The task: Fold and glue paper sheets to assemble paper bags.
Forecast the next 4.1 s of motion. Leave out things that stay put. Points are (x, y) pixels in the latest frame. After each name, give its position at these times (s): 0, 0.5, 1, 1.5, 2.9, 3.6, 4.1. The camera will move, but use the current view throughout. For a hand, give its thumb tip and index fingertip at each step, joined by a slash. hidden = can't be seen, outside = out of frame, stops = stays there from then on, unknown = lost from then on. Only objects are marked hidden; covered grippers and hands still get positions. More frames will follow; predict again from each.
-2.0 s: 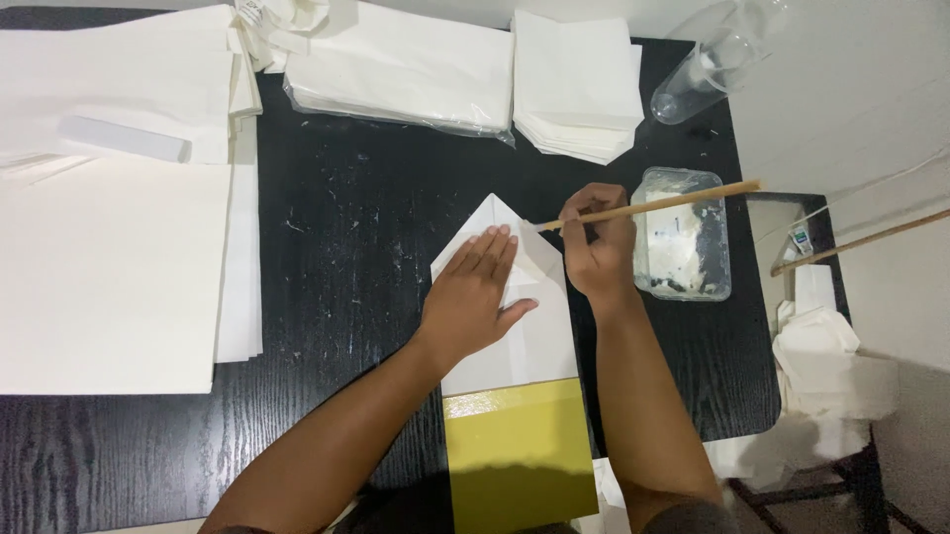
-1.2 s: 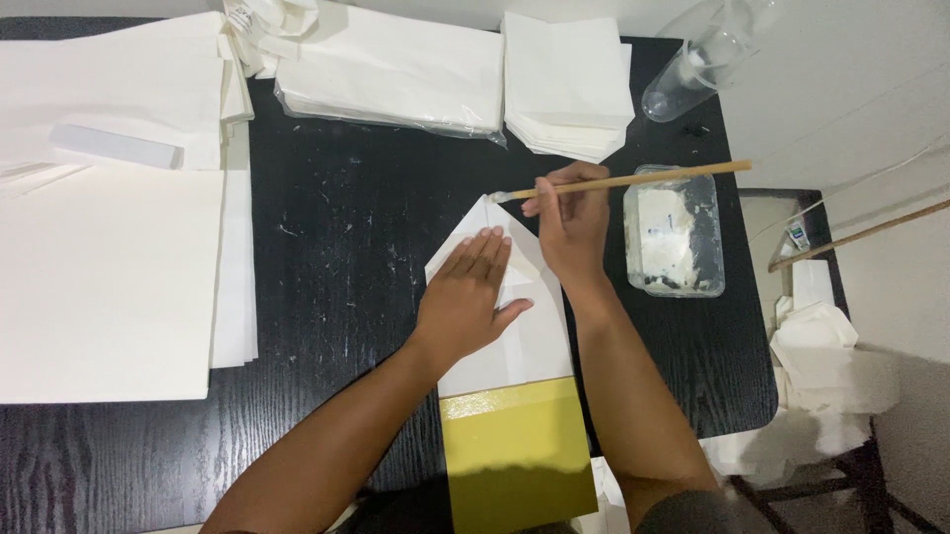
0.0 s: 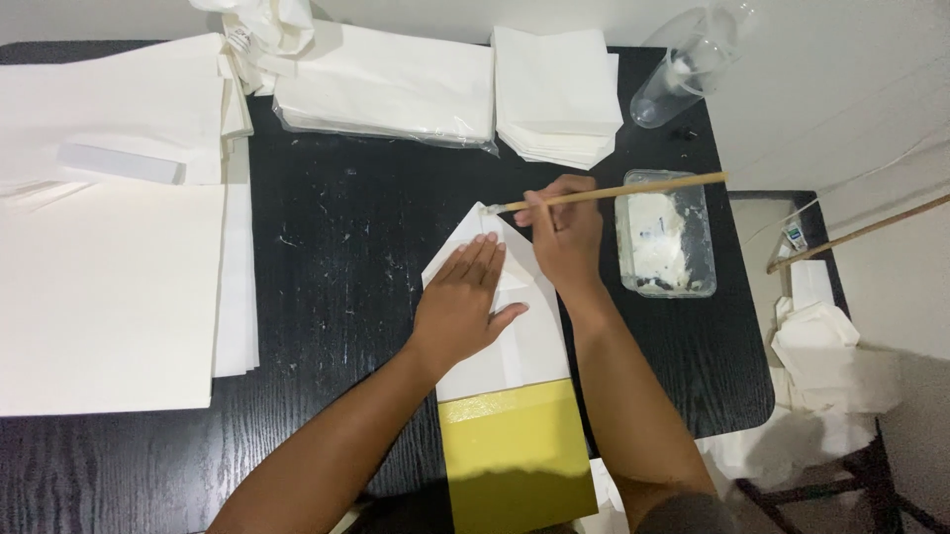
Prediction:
wooden glue brush: (606, 193) (650, 201) (727, 313) (744, 313) (685, 247) stops
white paper bag: (506, 328) (507, 322) (511, 319) (512, 314) (510, 309) (498, 304) (496, 298)
yellow cardboard template: (517, 451) (517, 451) (517, 451) (517, 451) (517, 451) (515, 446) (492, 450)
left hand: (528, 305)/(501, 247) (530, 303)/(505, 244) (527, 309)/(512, 245) (524, 306)/(516, 247) (490, 269)/(469, 241) (488, 271)/(440, 223) (503, 269)/(456, 205)
right hand: (534, 194)/(547, 192) (588, 198)/(587, 193) (716, 333)/(695, 259) (732, 331)/(730, 258) (676, 250)/(669, 230) (524, 253)/(537, 236) (502, 256)/(539, 246)

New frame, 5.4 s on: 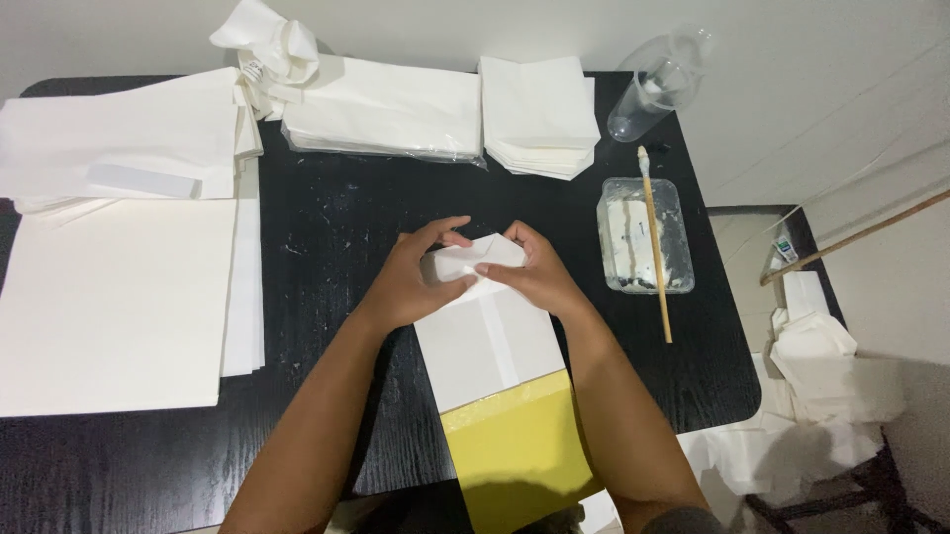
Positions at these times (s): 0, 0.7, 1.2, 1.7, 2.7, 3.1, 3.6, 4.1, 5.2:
yellow cardboard template: (517, 451) (516, 451) (514, 453) (504, 452) (501, 453) (498, 452) (495, 453) (491, 454) (472, 464)
left hand: (469, 282)/(467, 223) (469, 282)/(456, 216) (468, 281)/(455, 216) (462, 272)/(452, 220) (463, 281)/(452, 215) (461, 274)/(457, 215) (461, 292)/(454, 217) (454, 278)/(447, 220) (449, 262)/(446, 244)

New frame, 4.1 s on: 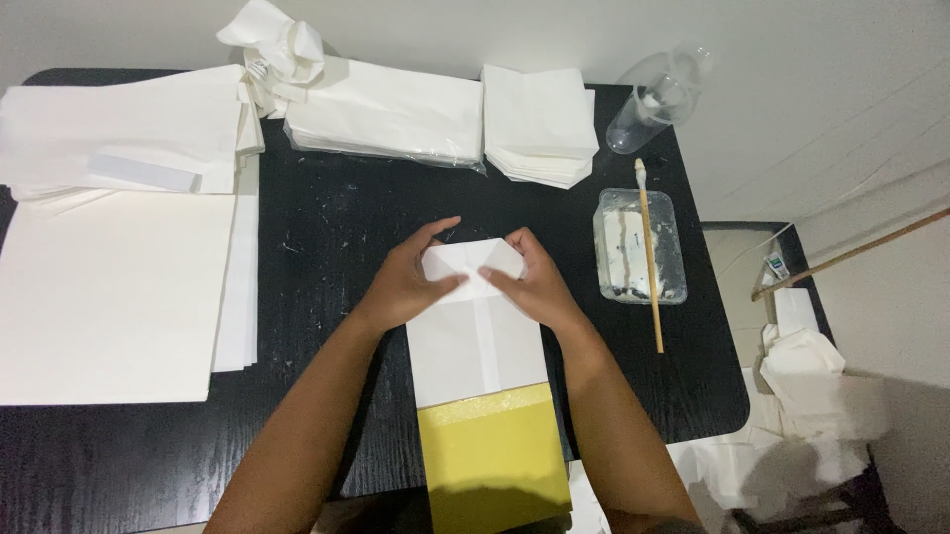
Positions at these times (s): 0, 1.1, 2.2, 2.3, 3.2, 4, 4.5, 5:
white paper bag: (475, 319) (472, 324) (564, 258) (563, 269) (638, 268) (580, 128) (559, 124) (563, 126)
yellow cardboard template: (493, 452) (473, 463) (339, 263) (331, 268) (322, 283) (398, 340) (430, 354) (437, 356)
left hand: (461, 278)/(455, 221) (457, 262)/(454, 244) (300, 318)/(301, 291) (279, 322)/(284, 295) (153, 358)/(132, 309) (369, 453)/(258, 412) (395, 472)/(388, 433) (413, 451)/(402, 386)
right hand: (486, 268)/(502, 252) (496, 269)/(512, 249) (668, 300)/(681, 294) (667, 298)/(666, 296) (738, 285)/(755, 288) (588, 176)/(607, 138) (572, 156)/(574, 142) (543, 171)/(544, 148)

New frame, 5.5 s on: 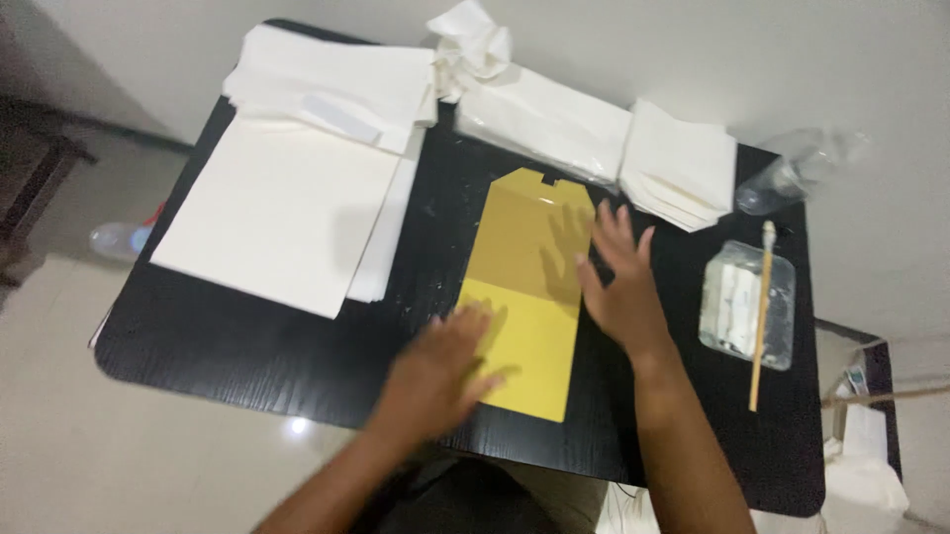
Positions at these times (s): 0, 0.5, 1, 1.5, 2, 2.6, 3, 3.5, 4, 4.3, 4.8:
white paper sheet: (275, 215) (275, 215) (281, 204) (272, 192) (269, 187) (265, 184) (266, 185) (278, 243) (441, 270) (476, 193) (551, 191)
left hand: (504, 375)/(495, 309) (295, 295)/(303, 265) (292, 279)/(306, 260) (280, 248)/(288, 233) (287, 234)/(286, 225) (284, 220)/(282, 213) (287, 216)/(289, 208) (212, 359)/(192, 392) (303, 267)/(328, 279) (318, 64)/(337, 44) (407, 84)/(417, 93)
right hand: (580, 260)/(587, 216) (582, 276)/(566, 262) (579, 270)/(569, 264) (575, 269)/(564, 263) (573, 270)/(562, 264) (569, 271)/(558, 266) (567, 271)/(557, 267) (569, 275)/(559, 267) (516, 244)/(527, 193) (559, 226)/(564, 238) (692, 236)/(687, 236)

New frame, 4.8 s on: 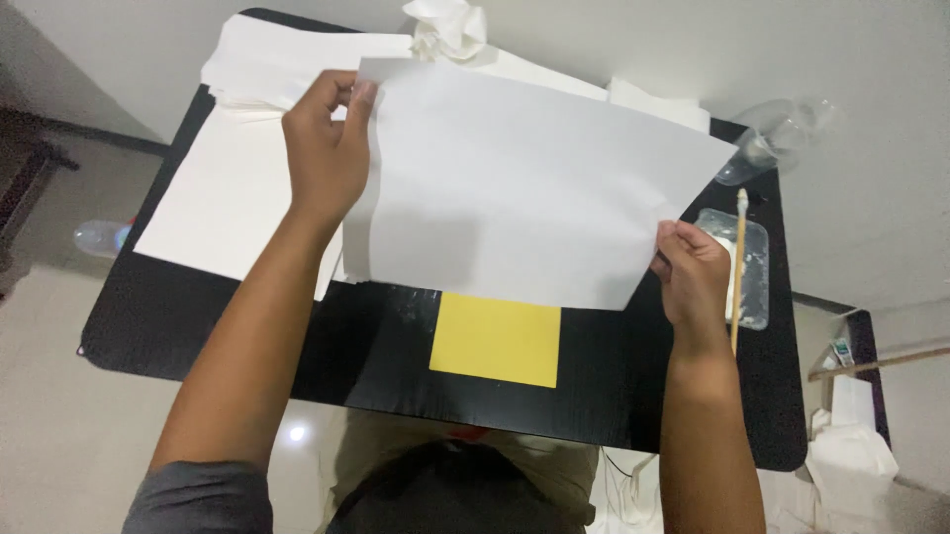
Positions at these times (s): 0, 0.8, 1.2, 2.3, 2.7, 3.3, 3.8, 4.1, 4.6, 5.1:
yellow cardboard template: (497, 338) (497, 338) (492, 305) (327, 197) (504, 260) (516, 291) (517, 302) stops
white paper sheet: (520, 185) (525, 217) (551, 223) (521, 223) (570, 242) (523, 233) stops
left hand: (365, 86)/(377, 94) (459, 122)/(462, 132) (458, 154)/(490, 125) (238, 40)/(234, 23) (465, 136)/(471, 105) (509, 183)/(507, 186) (511, 197)/(500, 207) (510, 198)/(502, 201) (510, 205)/(503, 202) (542, 258)/(537, 218)
right hand: (661, 224)/(656, 224) (577, 243)/(586, 215) (578, 239)/(587, 214) (573, 246)/(582, 216) (582, 245)/(596, 221) (590, 240)/(593, 215) stops

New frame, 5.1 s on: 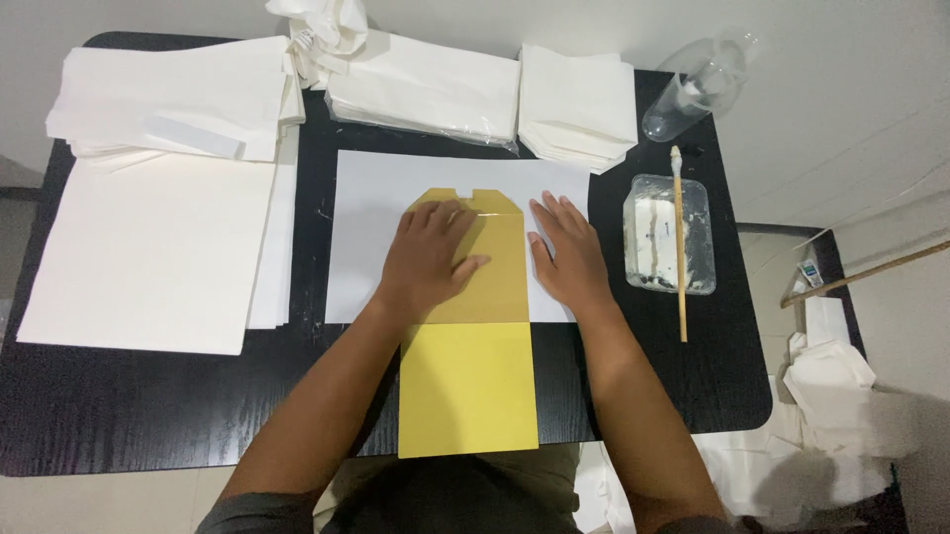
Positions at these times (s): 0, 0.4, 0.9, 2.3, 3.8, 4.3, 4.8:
yellow cardboard template: (468, 320) (468, 320) (463, 323) (452, 348) (471, 370) stops
white paper sheet: (460, 237) (460, 237) (458, 237) (422, 238) (439, 258) stops
left hand: (484, 261)/(472, 217) (482, 263)/(474, 212) (477, 262)/(470, 212) (458, 239)/(466, 224) (517, 333)/(530, 290) (531, 302)/(541, 258) (537, 289)/(542, 232)
right hand: (534, 233)/(532, 202) (547, 233)/(566, 201) (558, 227)/(592, 180) (468, 248)/(466, 266) (499, 375)/(526, 329) stops

